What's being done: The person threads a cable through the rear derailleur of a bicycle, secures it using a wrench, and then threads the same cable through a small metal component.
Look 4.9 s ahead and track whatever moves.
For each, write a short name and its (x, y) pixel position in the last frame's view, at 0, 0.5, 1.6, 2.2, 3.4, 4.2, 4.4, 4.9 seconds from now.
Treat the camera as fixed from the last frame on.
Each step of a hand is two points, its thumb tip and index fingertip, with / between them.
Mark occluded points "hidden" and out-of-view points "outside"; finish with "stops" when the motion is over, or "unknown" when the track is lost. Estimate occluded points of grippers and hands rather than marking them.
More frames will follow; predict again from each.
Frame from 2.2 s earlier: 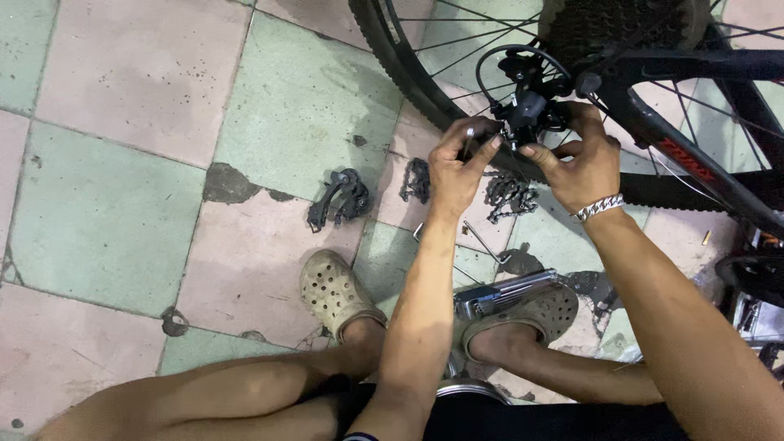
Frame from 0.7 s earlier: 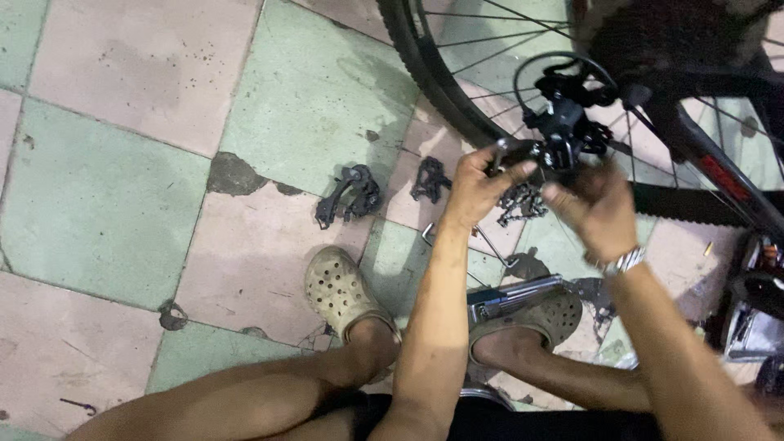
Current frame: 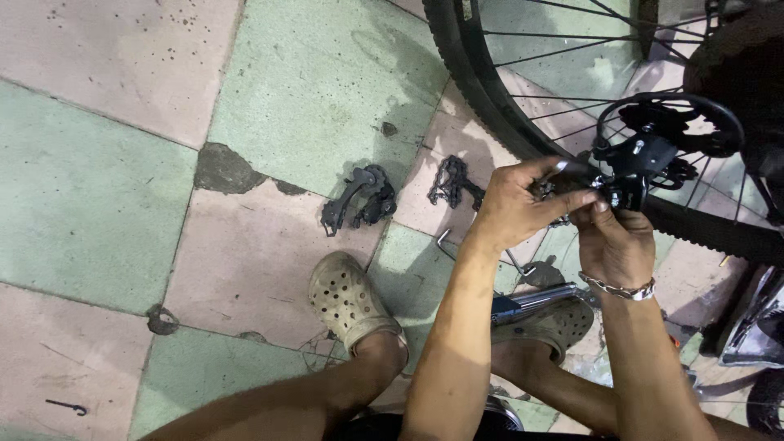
right hand: (600, 203)/(602, 197) (599, 205)/(597, 198) (602, 208)/(607, 196) (595, 206)/(604, 187) (602, 214)/(681, 170) (609, 210)/(602, 223) (615, 211)/(624, 205) (590, 206)/(638, 176)

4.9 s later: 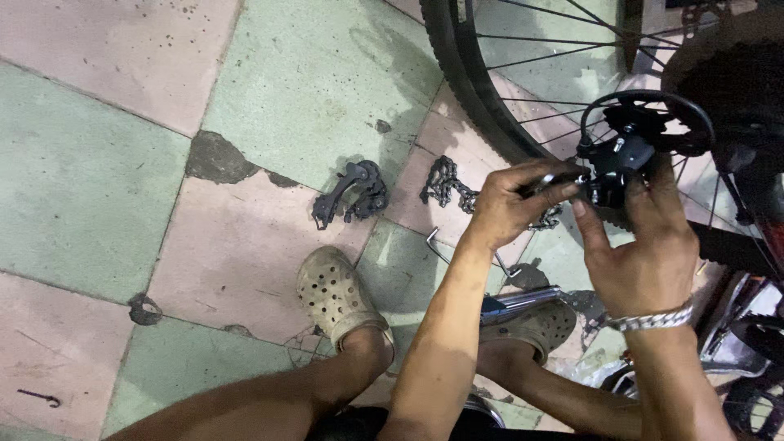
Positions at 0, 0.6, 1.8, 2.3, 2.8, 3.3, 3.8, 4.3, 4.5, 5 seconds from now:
small silver combination wrench: (539, 184) (514, 160) (486, 129) (463, 132) (470, 133) (472, 151) (496, 130) (522, 119) (533, 131) (537, 156)
left hand: (575, 193)/(577, 171) (535, 161)/(543, 157) (519, 126)/(513, 120) (498, 125)/(502, 128) (501, 134)/(504, 134) (505, 144)/(504, 144) (532, 125)/(528, 122) (556, 120)/(551, 101) (571, 148)/(566, 118) (579, 165)/(577, 140)
right hand: (582, 202)/(628, 172) (591, 206)/(628, 188) (603, 183)/(650, 165) (608, 159)/(692, 144) (587, 154)/(671, 121) (595, 147)/(683, 78) (599, 148)/(668, 101) (594, 176)/(609, 156) (560, 185)/(562, 172) (545, 185)/(543, 188)

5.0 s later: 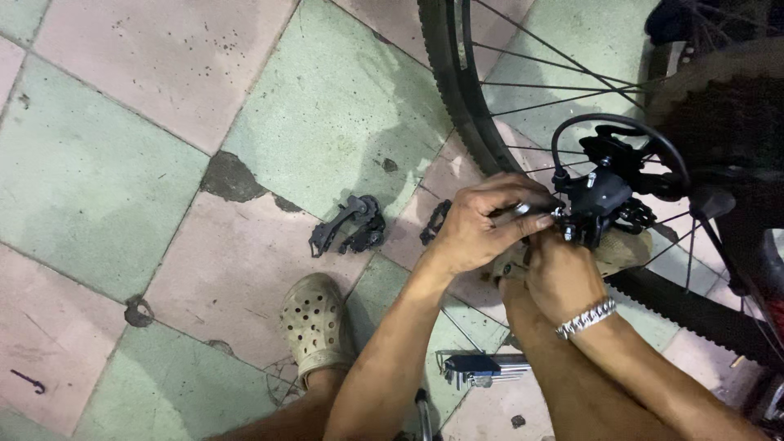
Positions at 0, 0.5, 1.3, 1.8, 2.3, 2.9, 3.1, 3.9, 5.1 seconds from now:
small silver combination wrench: (512, 213) (514, 223) (508, 212) (462, 167) (431, 218) (520, 271) (471, 277) (509, 232) (500, 225)
thin steel shift cable: (562, 198) (560, 201) (558, 205) (525, 209) (552, 204) (554, 221) (544, 257) (572, 220) (565, 217)
left hand: (548, 224)/(549, 203) (546, 225)/(545, 204) (544, 219)/(537, 195) (508, 191)/(506, 197) (446, 186)/(449, 199) (546, 317)/(561, 310) (478, 320)/(484, 297) (549, 240)/(549, 228) (545, 236)/(544, 227)
right hand: (538, 246)/(538, 250) (517, 258)/(530, 254) (541, 255)/(541, 241) (536, 251)/(541, 234) (537, 239)/(545, 237) (551, 245)/(553, 246) (536, 260)/(533, 238) (556, 267)/(558, 264) (548, 266)/(547, 254)

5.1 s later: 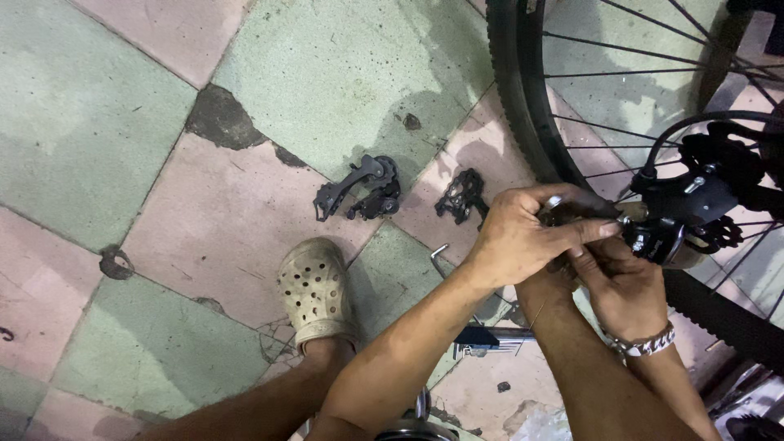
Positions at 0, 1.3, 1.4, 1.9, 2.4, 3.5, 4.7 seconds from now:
small silver combination wrench: (548, 208) (553, 210) (554, 210) (561, 211) (566, 200) (564, 197) (495, 206)
thin steel shift cable: (619, 206) (596, 270) (587, 277) (612, 238) (572, 266) (572, 270) (518, 211)
left hand: (606, 233)/(601, 219) (610, 237)/(607, 217) (610, 235)/(605, 219) (613, 243)/(605, 221) (615, 225)/(610, 205) (611, 225)/(611, 204) (522, 256)/(519, 249)
right hand: (575, 252)/(574, 236) (609, 246)/(614, 253) (604, 248)/(609, 253) (609, 252)/(608, 253) (612, 222)/(619, 223) (606, 217)/(611, 229) (537, 301)/(527, 290)

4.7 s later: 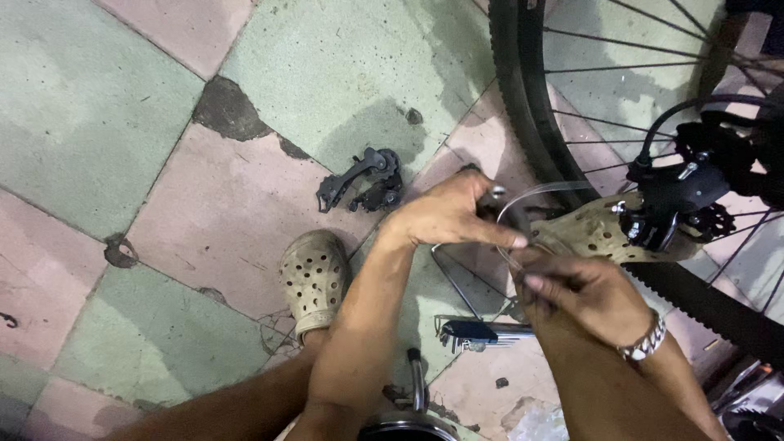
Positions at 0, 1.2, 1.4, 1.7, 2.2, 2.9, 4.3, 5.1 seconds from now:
small silver combination wrench: (492, 196) (519, 196) (531, 204) (535, 206) (543, 208) (541, 206) (563, 165) (559, 194)
thin steel shift cable: (514, 202) (573, 175) (580, 177) (582, 173) (597, 180) (593, 176) (621, 222) (613, 205)
left hand: (519, 245)/(516, 238) (566, 167)/(560, 174) (575, 171)/(570, 180) (578, 173)/(576, 181) (587, 177)/(585, 183) (583, 174)/(584, 180) (611, 198)/(608, 186) (600, 224)/(590, 218)
right hand: (532, 291)/(523, 281) (572, 243)/(556, 236) (572, 245)/(558, 235) (574, 246)/(562, 233) (577, 246)/(566, 230) (576, 245)/(565, 233) (648, 247)/(614, 256) (621, 271)/(597, 273)

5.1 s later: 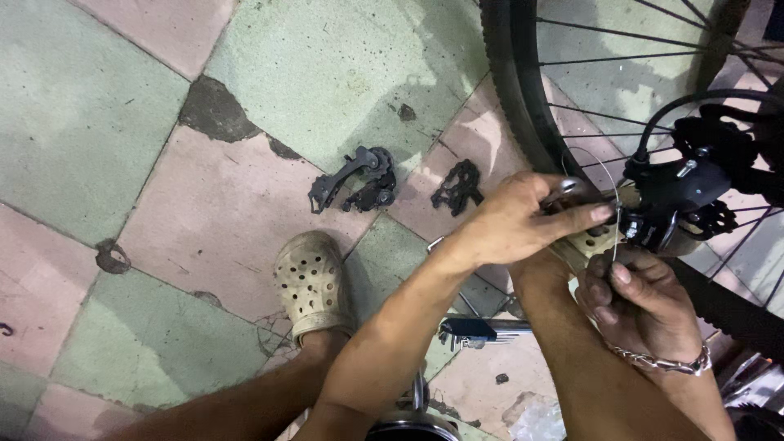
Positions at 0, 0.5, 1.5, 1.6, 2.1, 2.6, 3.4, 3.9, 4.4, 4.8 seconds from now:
small silver combination wrench: (560, 192) (563, 197) (558, 190) (560, 193) (554, 190) (540, 198) (602, 296) (563, 207) (560, 188) (569, 206)
thin steel shift cable: (616, 203) (616, 205) (619, 224) (616, 224) (622, 231) (628, 236) (624, 246) (624, 247) (598, 247) (612, 255)
left hand: (602, 224)/(593, 217) (602, 222)/(595, 209) (603, 221)/(599, 197) (604, 219)/(599, 197) (593, 210)/(589, 202) (602, 173)/(602, 177) (608, 336)/(597, 312) (613, 224)/(607, 225) (609, 212)/(604, 192) (613, 238)/(606, 221)
right hand: (624, 271)/(599, 273) (629, 271)/(606, 278) (606, 271)/(620, 270) (604, 271)/(620, 271) (616, 266)/(628, 266) (713, 366)/(708, 386) (637, 284)/(620, 264) (624, 268)/(620, 261) (587, 290)/(590, 274) (608, 265)/(606, 254)

